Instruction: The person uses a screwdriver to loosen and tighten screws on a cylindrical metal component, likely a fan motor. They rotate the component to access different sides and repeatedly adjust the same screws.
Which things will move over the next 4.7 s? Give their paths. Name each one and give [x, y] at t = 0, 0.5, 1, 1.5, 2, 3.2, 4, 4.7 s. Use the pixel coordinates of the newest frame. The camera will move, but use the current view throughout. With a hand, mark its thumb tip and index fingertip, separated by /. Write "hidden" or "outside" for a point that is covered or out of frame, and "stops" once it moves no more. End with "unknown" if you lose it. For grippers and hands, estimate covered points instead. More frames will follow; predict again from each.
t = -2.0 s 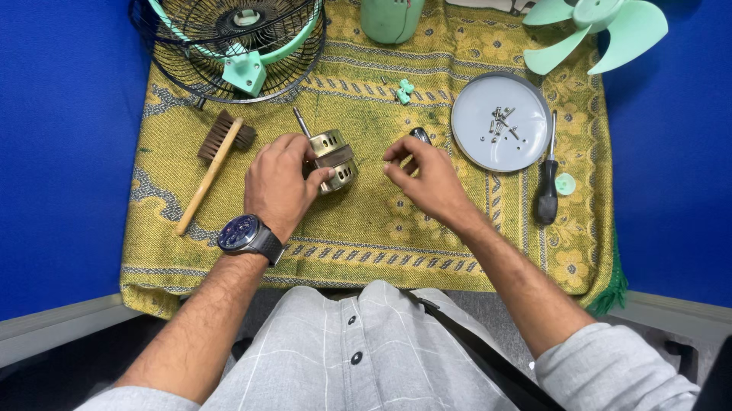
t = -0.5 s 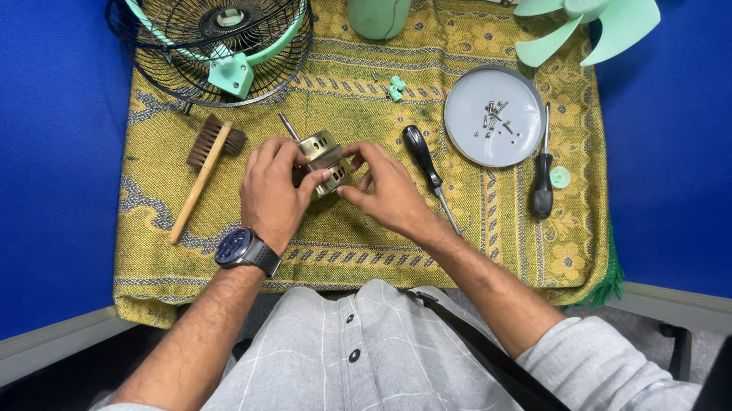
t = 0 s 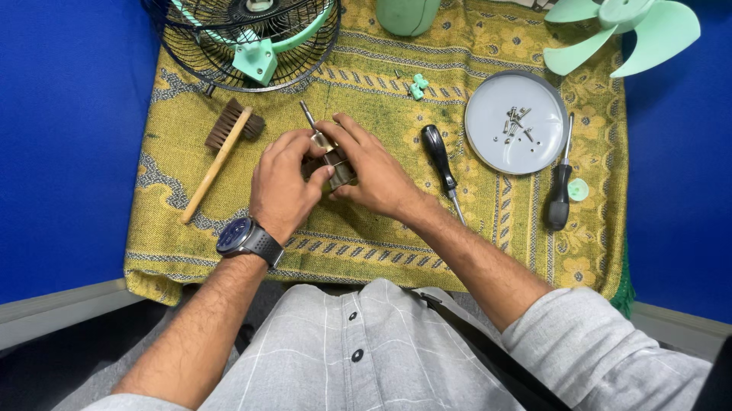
metal fan motor: [333, 161] [329, 160] [329, 155] [331, 155] [333, 154] [334, 158] [345, 153] [357, 145]
left hand: [329, 171]/[315, 155] [334, 171]/[313, 152] [328, 165]/[316, 137] [329, 166]/[319, 128] [330, 166]/[315, 125] [333, 172]/[313, 131] [350, 187]/[331, 132] [345, 181]/[348, 126]
right hand: [332, 197]/[320, 120] [330, 199]/[318, 122] [326, 195]/[323, 118] [329, 194]/[327, 118] [338, 189]/[327, 114] [345, 184]/[329, 123] [337, 183]/[340, 118] [356, 185]/[365, 115]

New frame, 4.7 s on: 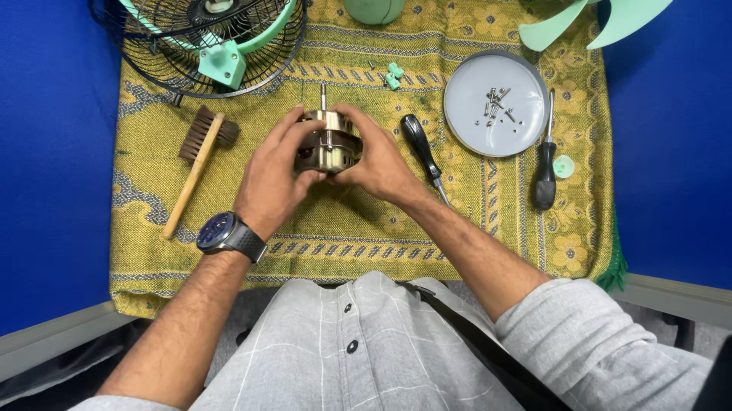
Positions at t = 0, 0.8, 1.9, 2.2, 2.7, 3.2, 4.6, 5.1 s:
left hand: [320, 179]/[317, 123] [322, 182]/[312, 133] [320, 158]/[319, 135] [318, 158]/[318, 136] [317, 156]/[317, 133] [316, 150]/[318, 134] [315, 155]/[305, 138] [312, 153]/[302, 137]
right hand: [333, 182]/[334, 109] [364, 168]/[359, 132] [329, 163]/[346, 142] [322, 166]/[344, 144] [330, 163]/[344, 142] [322, 164]/[344, 141] [318, 163]/[335, 135] [316, 161]/[334, 133]

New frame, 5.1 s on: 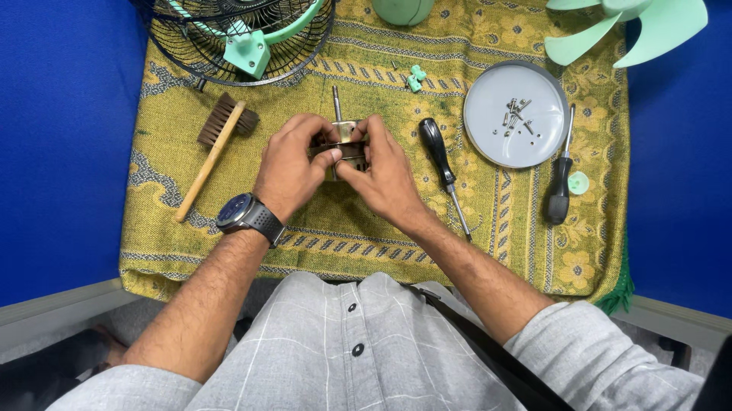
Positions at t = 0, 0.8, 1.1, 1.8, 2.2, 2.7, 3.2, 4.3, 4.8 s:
metal fan motor: [345, 150] [346, 151] [346, 154] [347, 154] [346, 154] [349, 152] [343, 150] [346, 136] [351, 121]
screwdriver with glossy black handle: [446, 175] [446, 175] [446, 175] [446, 175] [446, 175] [446, 175] [444, 180] [431, 171] [431, 173]
left hand: [337, 154]/[328, 137] [337, 156]/[329, 140] [336, 156]/[330, 141] [338, 160]/[332, 140] [351, 151]/[323, 155] [357, 154]/[341, 148] [355, 173]/[315, 113] [353, 170]/[314, 117] [358, 154]/[337, 84]
right hand: [340, 163]/[361, 136] [343, 168]/[361, 143] [341, 168]/[360, 141] [348, 169]/[357, 146] [425, 174]/[429, 162] [423, 176]/[423, 167] [431, 188]/[450, 174] [416, 170]/[420, 162] [417, 174]/[417, 164]

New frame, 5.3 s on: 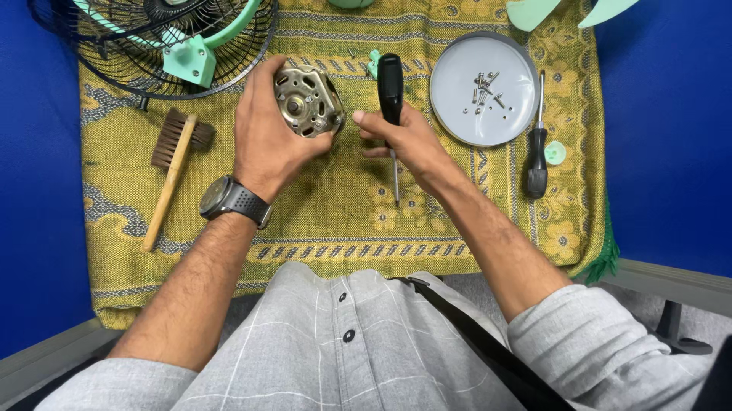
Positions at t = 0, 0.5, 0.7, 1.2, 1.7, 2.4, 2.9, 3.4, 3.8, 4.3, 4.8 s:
metal fan motor: [307, 103] [316, 103] [316, 113] [314, 104] [314, 111] [310, 106] [308, 106] [317, 104] [346, 113] [357, 126] [356, 125]
screwdriver with glossy black handle: [392, 126] [373, 120] [377, 121] [372, 121] [363, 119] [357, 112] [353, 113] [360, 121] [374, 149] [383, 165] [384, 165]
left hand: [329, 130]/[281, 57] [304, 93]/[267, 59] [307, 110]/[304, 92] [305, 96]/[303, 90] [302, 96]/[313, 88] [293, 91]/[296, 92] [269, 81]/[301, 81] [273, 115]/[293, 110] [316, 145]/[316, 130] [323, 153]/[330, 142] [327, 151]/[323, 144]
right hand: [359, 118]/[370, 117] [342, 113]/[348, 117] [348, 117]/[355, 115] [349, 104]/[353, 114] [337, 107]/[333, 111] [317, 94]/[317, 106] [308, 95]/[312, 103] [329, 96]/[323, 103] [375, 98]/[351, 117] [392, 102]/[357, 115] [390, 99]/[356, 117]

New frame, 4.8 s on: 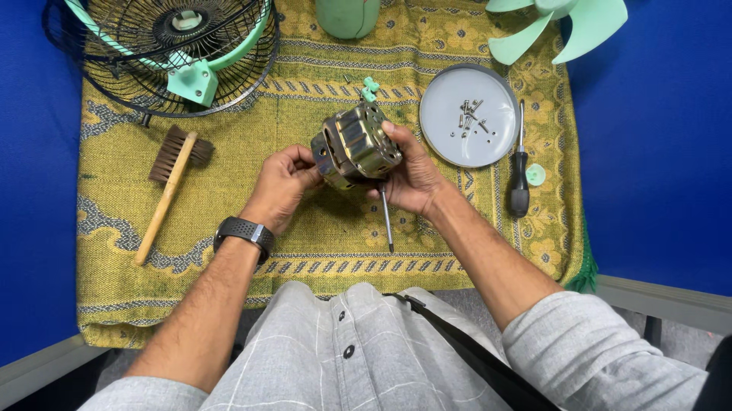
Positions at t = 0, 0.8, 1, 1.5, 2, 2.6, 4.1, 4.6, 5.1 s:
metal fan motor: [355, 146] [340, 164] [337, 166] [320, 170] [318, 173] [327, 173] [325, 168] [326, 159] [329, 162]
screwdriver with glossy black handle: [381, 185] [376, 179] [375, 178] [366, 173] [371, 173] [372, 184] [382, 170] [382, 179] [385, 179]
left hand: [324, 170]/[321, 163] [292, 144]/[313, 152] [290, 138]/[323, 150] [293, 150]/[296, 149] [300, 163]/[281, 154] [319, 156]/[286, 151] [278, 170]/[275, 184] [292, 143]/[281, 151] [324, 147]/[306, 148]
right hand: [389, 123]/[354, 138] [364, 143]/[349, 157] [362, 148]/[348, 161] [349, 151]/[342, 154] [348, 158]/[345, 165] [340, 150]/[350, 177] [343, 147]/[361, 175] [358, 148]/[361, 171] [355, 145]/[357, 182]

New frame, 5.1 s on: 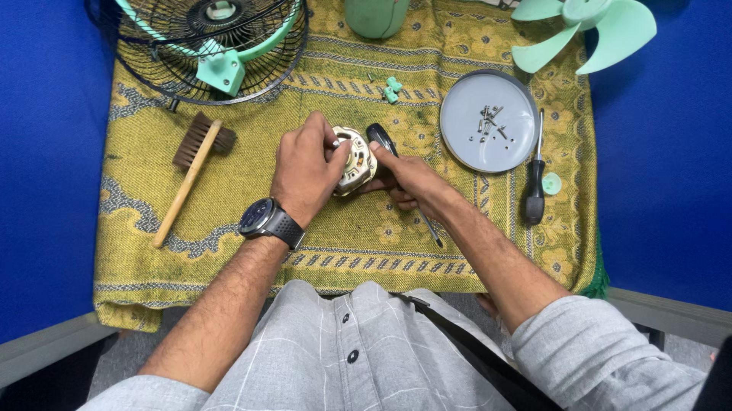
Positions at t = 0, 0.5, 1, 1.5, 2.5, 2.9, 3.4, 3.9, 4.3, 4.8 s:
screwdriver with glossy black handle: [404, 182] [400, 163] [416, 182] [402, 176] [400, 167] [402, 167] [394, 163] [391, 168] [389, 164] [392, 169]
left hand: [347, 145]/[329, 145] [354, 156]/[341, 135] [358, 160]/[340, 128] [349, 170]/[339, 138] [354, 157]/[331, 147] [350, 164]/[341, 162] [344, 167]/[349, 163] [341, 170]/[343, 166] [341, 171]/[332, 158] [344, 170]/[342, 159]
right hand: [377, 146]/[375, 183] [379, 160]/[385, 166] [391, 173]/[394, 181] [375, 154]/[386, 175] [366, 161]/[375, 164] [373, 164]/[379, 159] [364, 166]/[371, 155] [364, 162]/[368, 164] stops

